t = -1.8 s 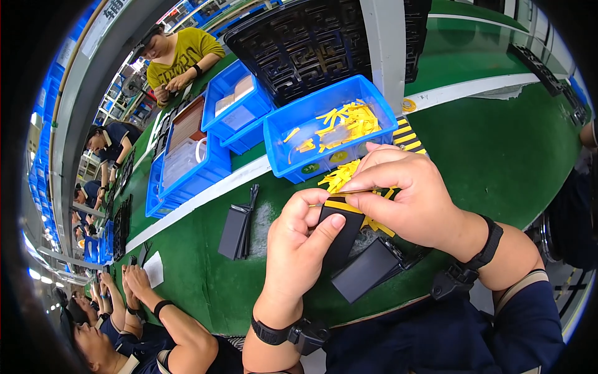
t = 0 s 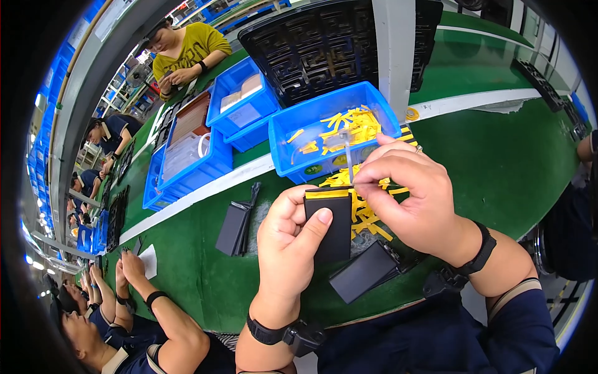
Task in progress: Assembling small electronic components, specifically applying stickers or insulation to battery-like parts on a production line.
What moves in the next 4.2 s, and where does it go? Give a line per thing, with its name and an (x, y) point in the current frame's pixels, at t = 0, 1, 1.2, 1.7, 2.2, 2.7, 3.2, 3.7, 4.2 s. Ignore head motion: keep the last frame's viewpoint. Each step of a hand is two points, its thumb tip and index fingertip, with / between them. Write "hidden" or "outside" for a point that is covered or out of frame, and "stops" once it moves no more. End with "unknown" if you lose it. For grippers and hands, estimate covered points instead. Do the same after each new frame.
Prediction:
flat black battery-like part with flex tab: (330, 226) (336, 224) (320, 222) (331, 228) (331, 227) (275, 214) (235, 230) stops
flat black battery-like part with flex tab: (363, 272) (363, 272) (363, 272) (363, 272) (363, 272) (363, 272) (363, 272) (378, 259) (344, 235)
clear sheet of yellow-and-black stickers: (360, 187) (366, 202) (379, 142) (374, 138) (372, 146) (375, 151) (347, 196) (360, 174) (359, 193)
left hand: (327, 209)/(323, 188) (339, 216)/(330, 196) (314, 201)/(315, 189) (317, 203)/(324, 195) (319, 204)/(326, 198) (261, 192)/(269, 187) (323, 209)/(319, 186) (383, 267)/(370, 240) (341, 215)/(339, 200)
right hand: (367, 185)/(367, 182) (361, 199)/(364, 194) (378, 154)/(372, 127) (367, 164)/(358, 150) (365, 165)/(359, 163) (373, 161)/(361, 155) (350, 202)/(335, 174) (359, 177)/(352, 166) (356, 195)/(352, 188)

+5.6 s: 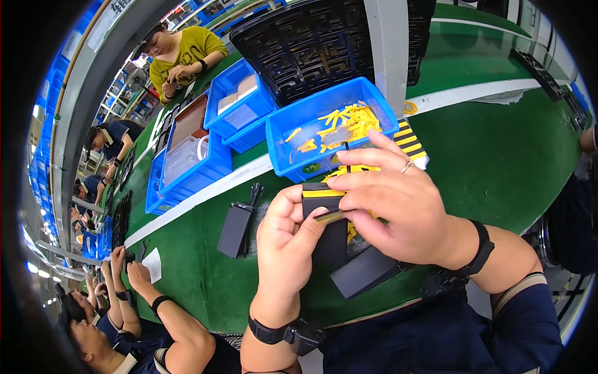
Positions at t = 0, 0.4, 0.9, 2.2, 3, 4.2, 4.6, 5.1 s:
flat black battery-like part with flex tab: (327, 229) (335, 227) (330, 226) (329, 228) (232, 230) stops
flat black battery-like part with flex tab: (364, 272) (364, 272) (364, 272) (364, 272) (364, 272) (339, 230) (336, 227) (334, 228)
clear sheet of yellow-and-black stickers: (338, 214) (339, 213) (353, 188) (366, 150) (339, 194) (359, 193) (353, 199) (343, 197)
left hand: (325, 206)/(319, 185) (338, 218)/(325, 185) (329, 210)/(320, 187) (316, 205)/(324, 195) (323, 208)/(316, 184) (340, 215)/(338, 198) (343, 215)/(338, 198) (332, 212)/(325, 193)
right hand: (354, 208)/(353, 207) (356, 204)/(357, 203) (359, 192)/(360, 185) (363, 160)/(357, 161) (348, 204)/(323, 173) (352, 194)/(350, 191) (355, 197)/(354, 189) (361, 199)/(363, 197)

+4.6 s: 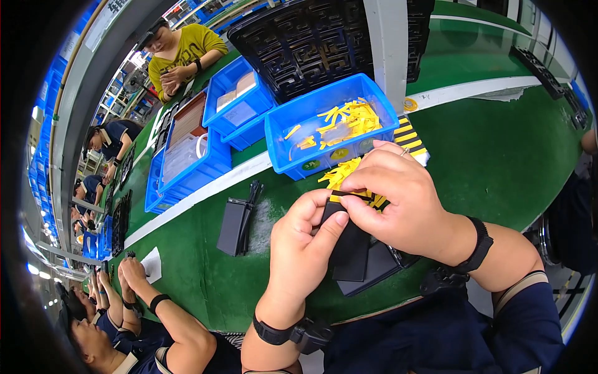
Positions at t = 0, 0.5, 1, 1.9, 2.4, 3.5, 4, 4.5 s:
flat black battery-like part with flex tab: (336, 224) (334, 225) (331, 221) (334, 219) (331, 226) (267, 214) (232, 226) (232, 226)
clear sheet of yellow-and-black stickers: (353, 196) (344, 194) (335, 194) (345, 191) (368, 146) (358, 155) hidden hidden
left hand: (344, 212)/(339, 195) (332, 209)/(325, 190) (325, 206)/(318, 185) (338, 209)/(324, 189) (318, 206)/(323, 193) (247, 185)/(256, 179) (310, 196)/(312, 191) (362, 248)/(330, 217)
right hand: (355, 194)/(354, 186) (362, 196)/(364, 194) (355, 194)/(354, 192) (361, 188)/(365, 187) (364, 157)/(352, 145) (362, 163)/(349, 149) (355, 202)/(331, 148) (404, 142)/(416, 136)

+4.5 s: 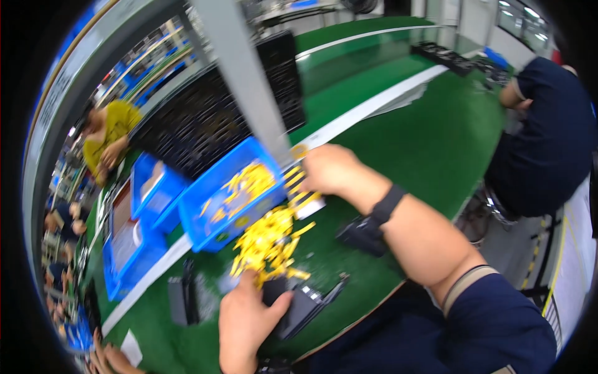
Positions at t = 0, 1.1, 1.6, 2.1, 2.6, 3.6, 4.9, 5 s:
flat black battery-like part with flex tab: (276, 297) (276, 297) (283, 302) (243, 297) (250, 299) (230, 294) stops
clear sheet of yellow-and-black stickers: (301, 187) (226, 266) (239, 252) (245, 268) (251, 275) (242, 296) (255, 211) (253, 222)
left hand: (289, 296)/(254, 277) (234, 275)/(227, 265) (296, 297)/(275, 278) (254, 278)/(245, 260) (262, 282)/(250, 266) (240, 280)/(227, 260) (218, 268)/(224, 261) (218, 271)/(227, 264)
right hand: (306, 188)/(317, 176) (241, 253)/(235, 246) (249, 253)/(241, 242) (252, 264)/(245, 256) (258, 266)/(250, 260) (257, 274)/(251, 269) (268, 214)/(265, 210) (266, 232)/(263, 224)

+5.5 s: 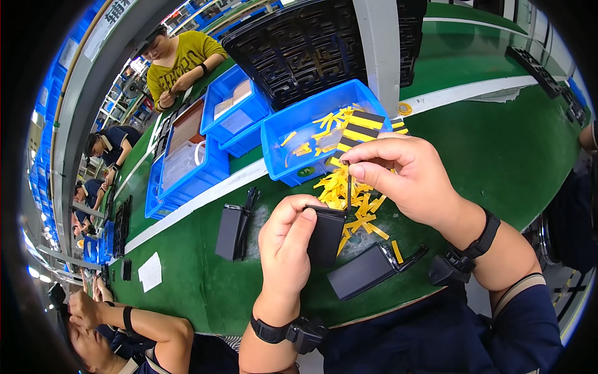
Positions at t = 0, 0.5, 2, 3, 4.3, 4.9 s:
flat black battery-like part with flex tab: (324, 237) (325, 237) (227, 233) stops
flat black battery-like part with flex tab: (359, 272) (359, 272) (361, 255) (335, 238) (321, 232) (324, 233)
clear sheet of yellow-and-black stickers: (358, 137) (351, 147) (357, 179) (355, 201) (360, 198) (355, 191)
left hand: (310, 210)/(322, 206) (311, 208)/(322, 201) (365, 257)/(353, 238) (337, 221)/(331, 203) (321, 213)/(317, 191) (325, 213)/(319, 190)
right hand: (355, 169)/(346, 158) (356, 169)/(351, 171) (353, 185)/(345, 166) (351, 203)/(351, 196) (362, 194)/(359, 189) (358, 198)/(359, 191)

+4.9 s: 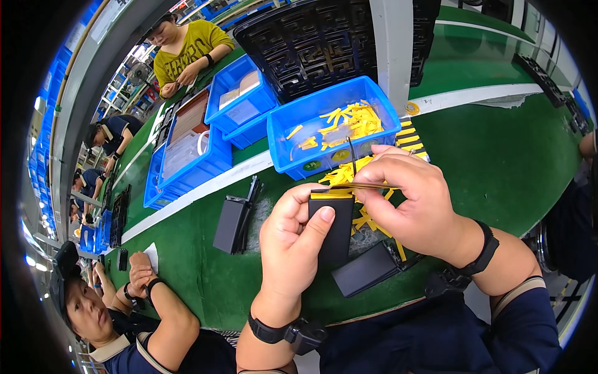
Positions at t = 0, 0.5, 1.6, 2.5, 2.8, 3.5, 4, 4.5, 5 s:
flat black battery-like part with flex tab: (333, 228) (319, 222) hidden hidden (226, 227) stops
flat black battery-like part with flex tab: (363, 269) (363, 269) (363, 269) (363, 269) (363, 269) (353, 237) (344, 230) (346, 233) (350, 232)
clear sheet of yellow-and-black stickers: (363, 187) (385, 147) (364, 143) (347, 169) (354, 187) (360, 181) (370, 184) (364, 191) (364, 188)
left hand: (331, 208)/(326, 184) (308, 198)/(313, 189) unknown
right hand: (365, 194)/(367, 187) (378, 156)/(375, 138) (364, 163)/(354, 165) (362, 191)/(354, 122) (354, 197)/(347, 134) (358, 190)/(356, 175) (359, 194)/(357, 181) stops

